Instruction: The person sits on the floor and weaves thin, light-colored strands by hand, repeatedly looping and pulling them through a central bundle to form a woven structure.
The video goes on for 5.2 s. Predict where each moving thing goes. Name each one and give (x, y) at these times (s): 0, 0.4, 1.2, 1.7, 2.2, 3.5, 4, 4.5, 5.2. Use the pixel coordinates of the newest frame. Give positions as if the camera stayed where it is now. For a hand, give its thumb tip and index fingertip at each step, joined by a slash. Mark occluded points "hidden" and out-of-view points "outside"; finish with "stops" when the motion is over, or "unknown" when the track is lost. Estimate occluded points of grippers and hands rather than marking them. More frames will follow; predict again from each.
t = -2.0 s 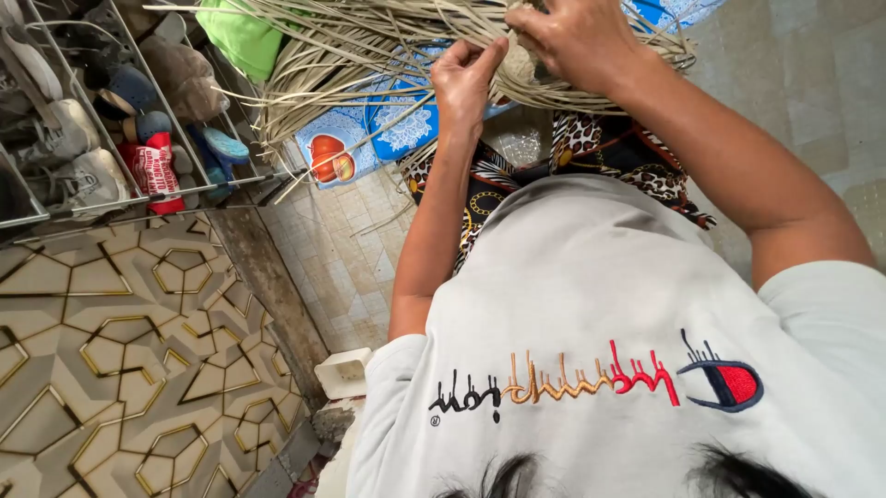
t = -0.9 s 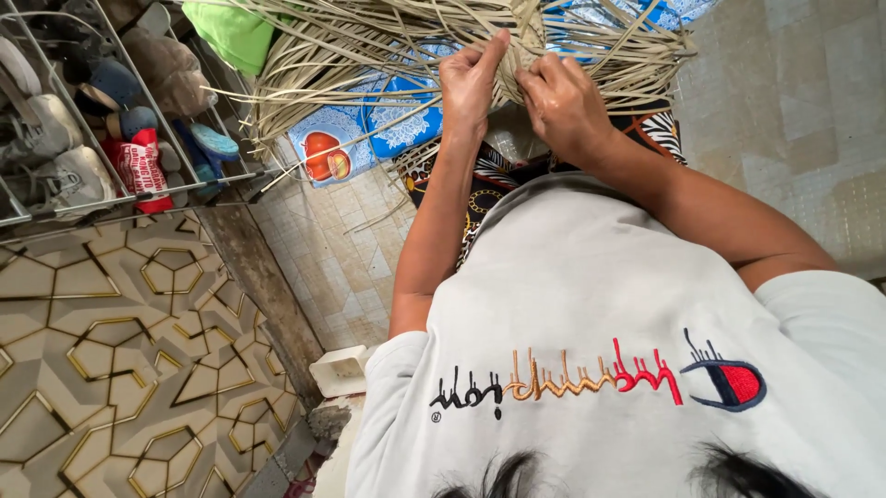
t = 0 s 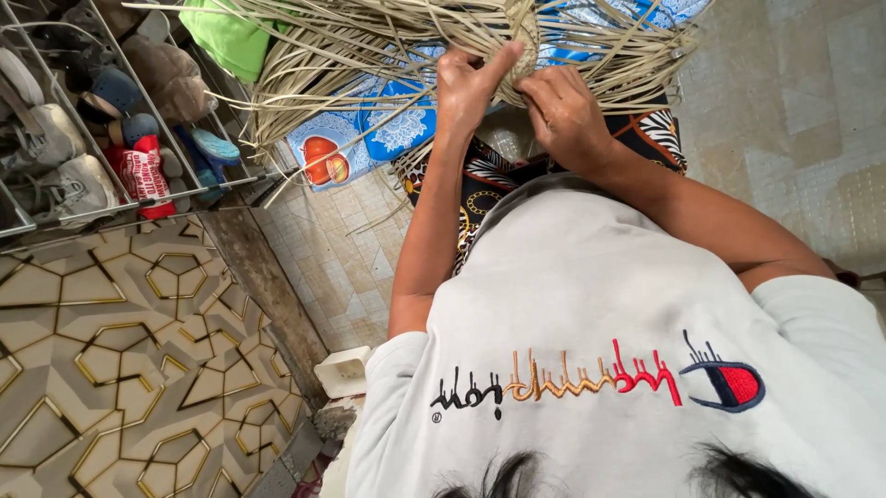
woven straw piece with long loose strands: (521, 44) (520, 36) (514, 29) (518, 34) (517, 31) (521, 21) (524, 15) (518, 26) (519, 41)
left hand: (520, 45)/(494, 80) (519, 42)/(485, 75) (515, 31)/(491, 7) (510, 39)/(474, 68) (511, 38)/(471, 71) (511, 39)/(494, 57) (536, 29)/(538, 36) (509, 44)/(514, 55) (473, 64)/(468, 60)
right hand: (524, 91)/(518, 86) (521, 75)/(521, 68) (501, 33)/(519, 25) unknown

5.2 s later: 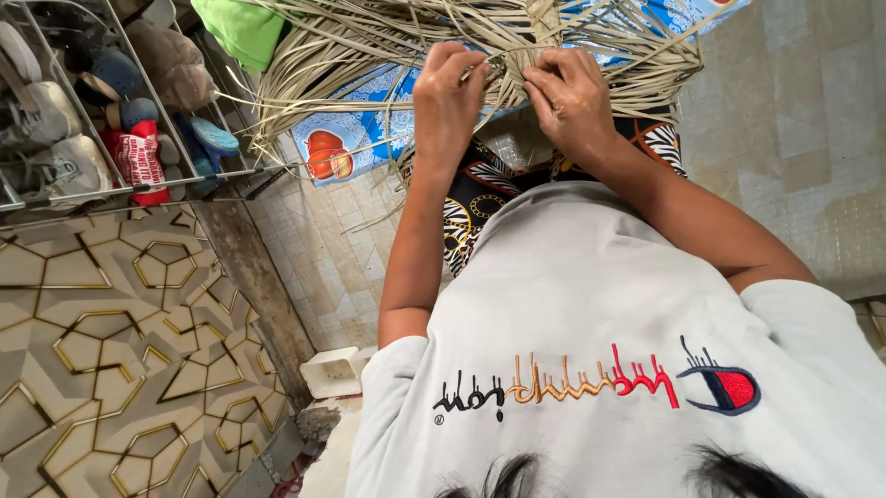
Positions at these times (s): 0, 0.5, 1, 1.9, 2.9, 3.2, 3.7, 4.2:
woven straw piece with long loose strands: (533, 44) (531, 48) (531, 51) (554, 40) (540, 48) (538, 47) (541, 36) (543, 32)
left hand: (486, 65)/(482, 60) (493, 59)/(491, 72) (491, 67)/(488, 74) (539, 46)/(525, 81) (521, 50)/(518, 63) (520, 53)/(505, 75) (528, 32)/(530, 49) (533, 37)/(536, 47)
right hand: (523, 78)/(524, 69) (521, 84)/(525, 76) (522, 89)/(539, 101) (558, 73)/(565, 69) (547, 41)/(548, 41) (544, 39)/(545, 45) (528, 20)/(522, 19) (542, 59)/(546, 62)

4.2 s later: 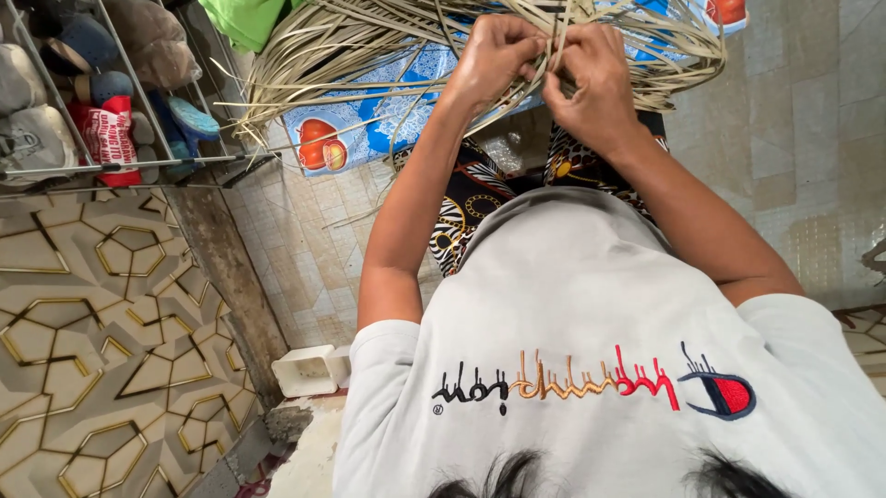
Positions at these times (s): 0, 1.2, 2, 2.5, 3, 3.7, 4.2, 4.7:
left hand: (545, 43)/(547, 53) (545, 43)/(546, 51) (545, 41)/(540, 52) (546, 43)/(545, 56) (534, 42)/(537, 52) (534, 40)/(533, 58) stops
right hand: (554, 66)/(558, 68) (567, 71)/(570, 69) (550, 65)/(553, 76) (551, 26)/(554, 33) (534, 4)/(549, 4) (533, 83)/(534, 86) (526, 163)/(554, 171) (547, 81)/(559, 80)

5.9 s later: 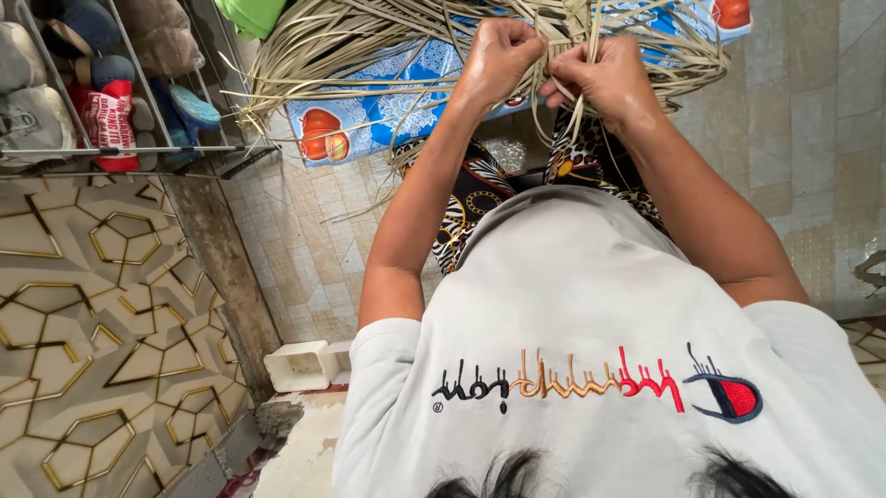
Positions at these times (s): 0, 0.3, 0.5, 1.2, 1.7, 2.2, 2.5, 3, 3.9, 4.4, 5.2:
left hand: (542, 40)/(525, 61) (542, 43)/(533, 63) (548, 42)/(534, 63) (534, 43)/(530, 58) (533, 41)/(528, 55) (539, 40)/(534, 60) (541, 37)/(515, 63) (546, 35)/(542, 53) (546, 40)/(532, 59) (539, 45)/(514, 58) (540, 48)/(528, 67)
right hand: (548, 65)/(547, 76) (560, 53)/(560, 64) (553, 36)/(555, 41) (551, 31)/(560, 38) (535, 1)/(549, 4) (565, 52)/(566, 64) (542, 74)/(547, 82) (527, 123)/(534, 128) (557, 68)/(588, 81) (550, 75)/(579, 84) (554, 42)/(556, 49)

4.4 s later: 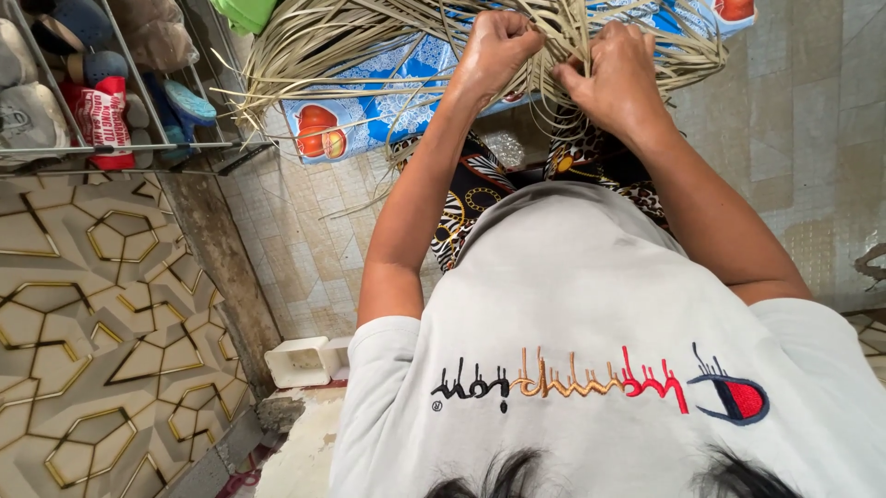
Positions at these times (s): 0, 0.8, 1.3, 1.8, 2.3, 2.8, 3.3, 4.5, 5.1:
left hand: (539, 38)/(514, 52) (541, 41)/(529, 61) (547, 38)/(539, 59) (539, 39)/(537, 56) (536, 41)/(538, 59) (542, 41)/(541, 51) (541, 38)/(525, 59) (541, 46)/(550, 47) (547, 46)/(545, 61)
right hand: (551, 69)/(580, 78) (555, 36)/(557, 43) (574, 14)/(560, 11) unknown

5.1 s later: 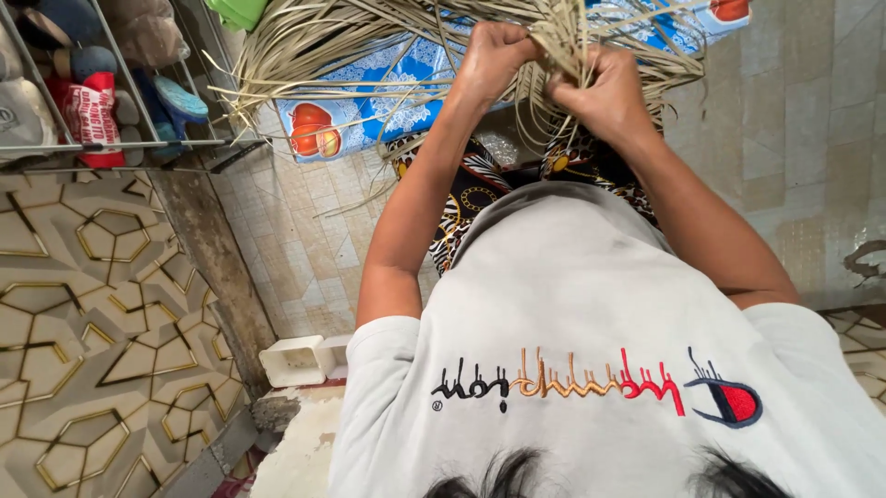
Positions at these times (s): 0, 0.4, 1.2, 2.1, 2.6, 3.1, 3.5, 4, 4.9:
woven straw piece with long loose strands: (559, 39) (553, 39) (556, 52) (556, 55) (557, 53) stops
left hand: (544, 46)/(542, 61) (515, 57)/(533, 52) (538, 55)/(521, 68) (544, 50)/(524, 74) (540, 55)/(524, 73) (546, 56)/(523, 73) (548, 56)/(521, 69) (559, 46)/(555, 51) (529, 76)/(515, 55)
right hand: (554, 86)/(549, 88) (538, 87)/(533, 86) (549, 75)/(557, 80) (554, 38)/(555, 42) (553, 94)/(540, 88) (572, 37)/(575, 43) (575, 37)/(581, 49) (368, 158)/(351, 161) (539, 98)/(543, 76)

